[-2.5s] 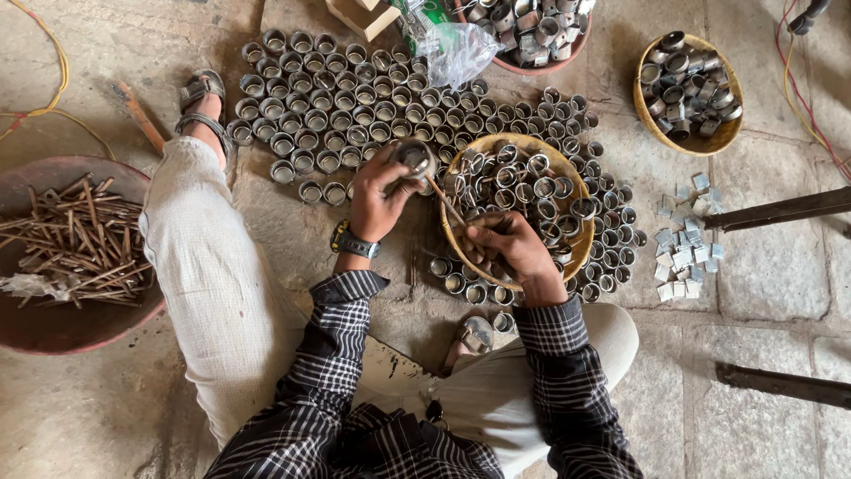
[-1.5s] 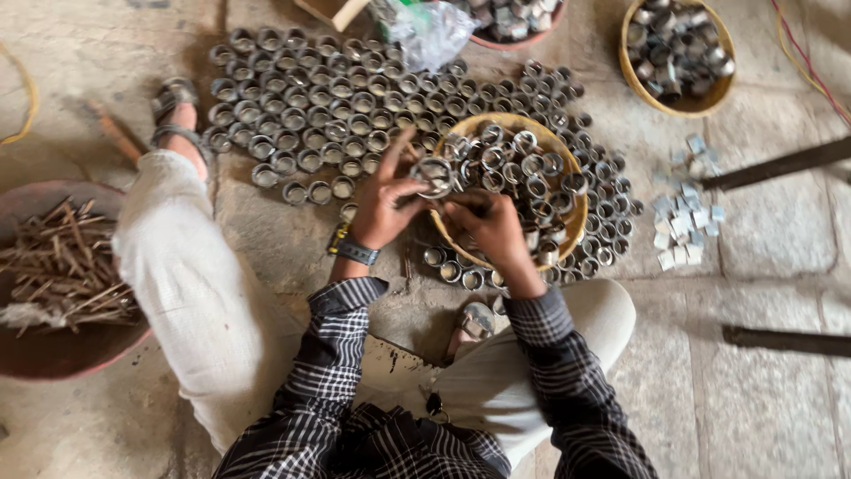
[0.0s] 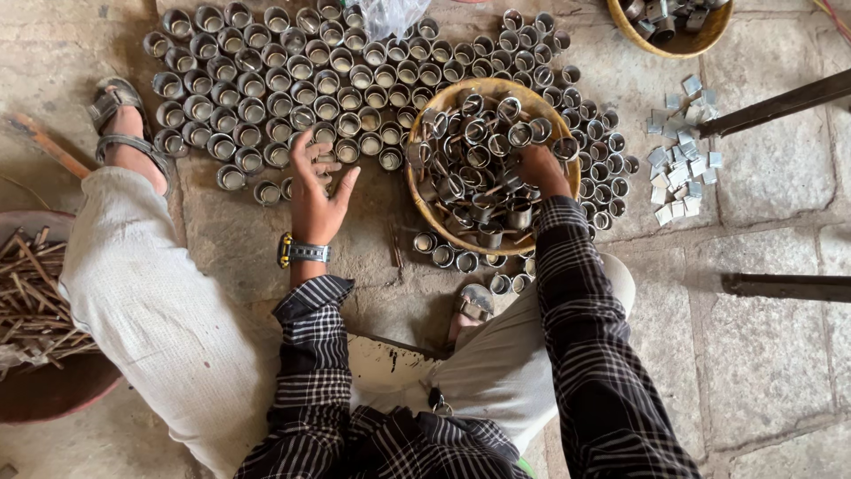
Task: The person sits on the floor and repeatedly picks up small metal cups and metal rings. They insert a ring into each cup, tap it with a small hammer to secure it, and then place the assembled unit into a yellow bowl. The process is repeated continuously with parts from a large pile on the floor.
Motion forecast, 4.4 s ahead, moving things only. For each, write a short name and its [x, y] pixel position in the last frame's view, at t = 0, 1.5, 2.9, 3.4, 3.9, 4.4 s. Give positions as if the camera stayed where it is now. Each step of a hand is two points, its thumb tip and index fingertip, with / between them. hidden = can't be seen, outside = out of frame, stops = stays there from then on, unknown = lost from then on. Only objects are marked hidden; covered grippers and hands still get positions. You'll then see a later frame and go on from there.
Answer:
small metal cup: hidden [338, 206] [341, 162] [331, 158] [370, 170] [379, 177]
thin copper-colored rod: hidden hidden [381, 189] [376, 199] [398, 207] [404, 205]
left hand: [357, 167]/[307, 128] [336, 209]/[329, 205] [336, 169]/[336, 171] [350, 176]/[332, 165] [385, 191]/[370, 179] [393, 194]/[378, 182]
right hand: [514, 165]/[512, 158] [387, 249]/[393, 242] [409, 222]/[405, 212] [406, 226]/[401, 215] [411, 217]/[407, 208] [413, 213]/[412, 202]

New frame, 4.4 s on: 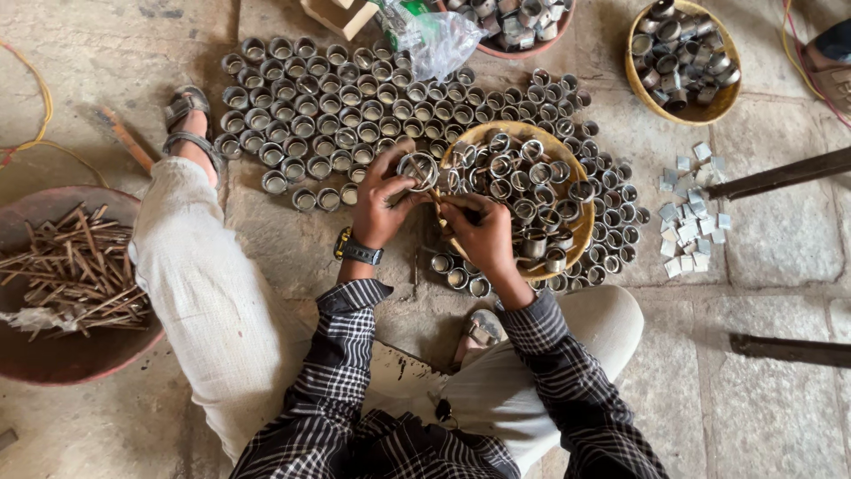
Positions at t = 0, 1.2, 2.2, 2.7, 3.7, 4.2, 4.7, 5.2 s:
small metal cup: [418, 172] [452, 175] hidden hidden hidden hidden hidden hidden
small metal cup: [328, 198] [328, 198] [328, 198] [328, 198] [378, 176] [403, 175] [397, 169] [408, 176]
thin copper-colored rod: hidden [412, 270] [412, 270] [412, 270] [428, 236] [442, 207] [435, 212] [436, 213]
left hand: [427, 190]/[417, 176] [429, 199]/[413, 157] [377, 198]/[367, 189] [350, 228]/[326, 208] [385, 188]/[372, 171] [405, 187]/[396, 180] [412, 193]/[395, 179] [421, 198]/[406, 181]
right hand: [444, 208]/[443, 199] [472, 170]/[472, 170] [495, 123]/[486, 110] [388, 243]/[389, 243] [406, 235]/[410, 239] [466, 235]/[461, 224] [458, 241]/[455, 229] [457, 232]/[454, 224]

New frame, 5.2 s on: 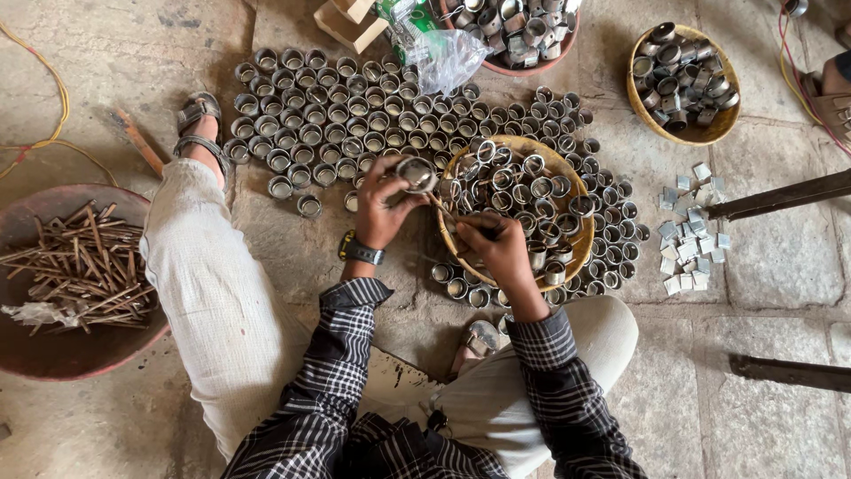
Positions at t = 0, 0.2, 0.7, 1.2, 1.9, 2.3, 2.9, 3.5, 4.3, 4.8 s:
small metal cup: [416, 176] [432, 181] [436, 182] [452, 197] [572, 144] [555, 153] hidden hidden hidden hidden
left hand: [428, 196]/[414, 179] [440, 204]/[427, 186] [443, 207]/[433, 190] [453, 215]/[450, 205] [420, 189]/[403, 146] [422, 183]/[411, 143] [358, 189]/[339, 150] [129, 314]/[120, 318] [134, 313]/[133, 306] [119, 304]/[82, 298]
right hand: [461, 227]/[458, 220] [459, 221]/[458, 214] [458, 214]/[458, 209] [476, 205]/[472, 201] [575, 149]/[583, 134] [556, 150]/[562, 142] [544, 145]/[547, 145] [508, 175]/[514, 173] [495, 186]/[500, 181] [487, 184]/[494, 182]

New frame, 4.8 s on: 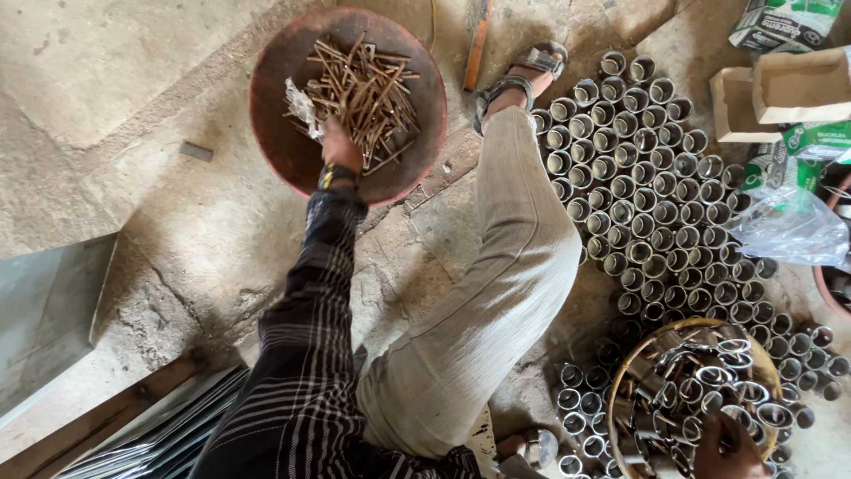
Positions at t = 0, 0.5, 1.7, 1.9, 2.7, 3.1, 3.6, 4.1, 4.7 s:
bunch of copper-colored rods: hidden [357, 129] [323, 92] [448, 127] [661, 388] [624, 379] [600, 357] [537, 353] hidden
left hand: [347, 141]/[333, 111] [369, 146]/[355, 127] [332, 88]/[336, 85] [435, 110]/[455, 109] [621, 355]/[625, 355] [596, 325]/[600, 330] [574, 380]/[574, 352] [355, 279]/[357, 275] [215, 302]/[200, 305]
right hand: [710, 408]/[715, 412] [701, 407]/[711, 411] [697, 425]/[703, 414] [689, 412]/[685, 383] [701, 422]/[694, 411] [683, 398]/[670, 390] [578, 326]/[570, 327] [543, 323]/[540, 333] [519, 283]/[518, 288]

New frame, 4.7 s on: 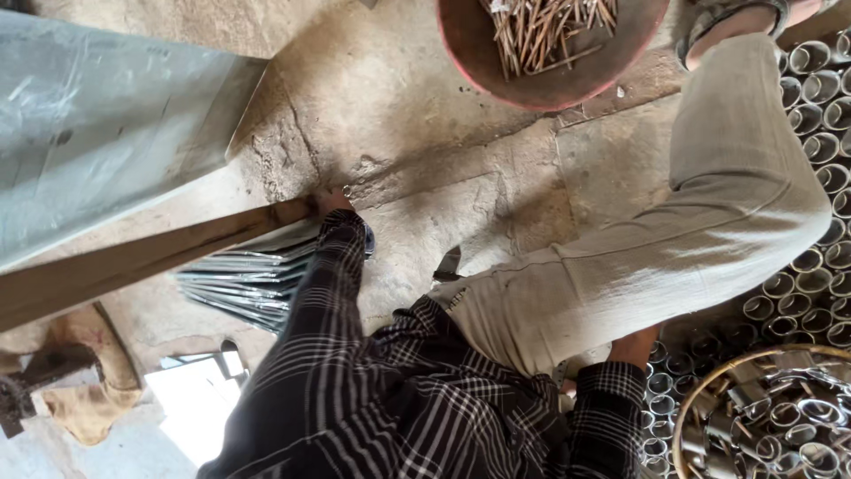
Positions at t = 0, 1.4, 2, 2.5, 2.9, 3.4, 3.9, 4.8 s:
small metal cup: [805, 307] [805, 307] [805, 307] [805, 307] [738, 197] outside outside outside
thin copper-colored rod: hidden hidden hidden hidden hidden [747, 360] [822, 456] [827, 449]
bunch of copper-colored rods: hidden [634, 311] [623, 306] [611, 294] [598, 283] stops
left hand: [330, 181]/[315, 180] [364, 189]/[359, 188] [495, 66]/[485, 37] outside [674, 186]/[691, 171] [827, 294]/[837, 269] [843, 352]/[841, 347] [826, 432]/outside
right hand: [643, 251]/[639, 256] [642, 290]/[636, 297] [627, 293]/[631, 298] [622, 289]/[625, 300] [629, 299]/[631, 303] [793, 364]/[791, 351] [850, 461]/outside [823, 472]/[830, 456]

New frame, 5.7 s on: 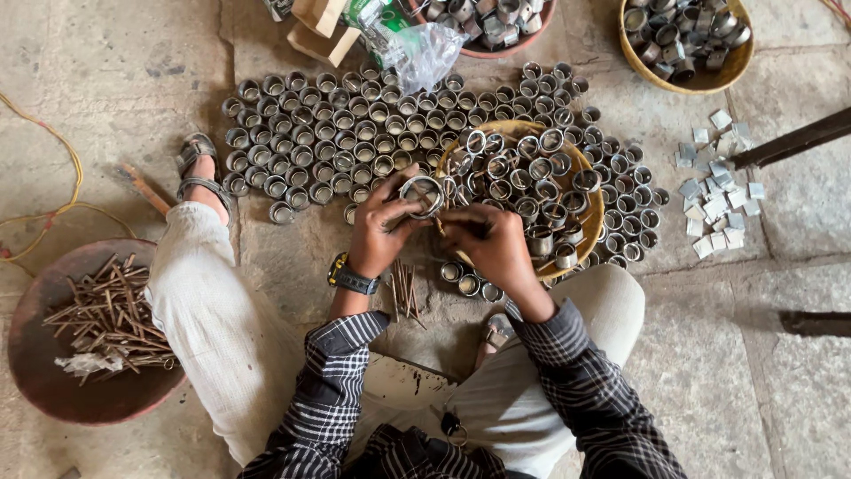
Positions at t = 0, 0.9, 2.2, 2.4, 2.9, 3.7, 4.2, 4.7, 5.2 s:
small metal cup: [422, 197] [504, 138] hidden hidden hidden hidden hidden hidden hidden
small metal cup: [352, 214] [352, 214] [352, 214] [352, 225] [362, 225] [359, 177] [360, 190] [369, 183] [384, 190]
left hand: [426, 217]/[424, 205] [404, 180]/[368, 137] [351, 233]/[350, 218] [351, 234]/[349, 224] [369, 239]/[367, 226] [375, 186]/[366, 169] [355, 190]/[364, 185] [379, 198]/[368, 187] [393, 210]/[386, 196]
right hand: [449, 229]/[445, 212] [510, 134]/[508, 131] [409, 209]/[410, 212] [397, 263]/[412, 264] [398, 286]/[413, 287] [399, 283]/[411, 286] [402, 266]/[403, 271] [434, 229]/[428, 215] [429, 231]/[423, 218]

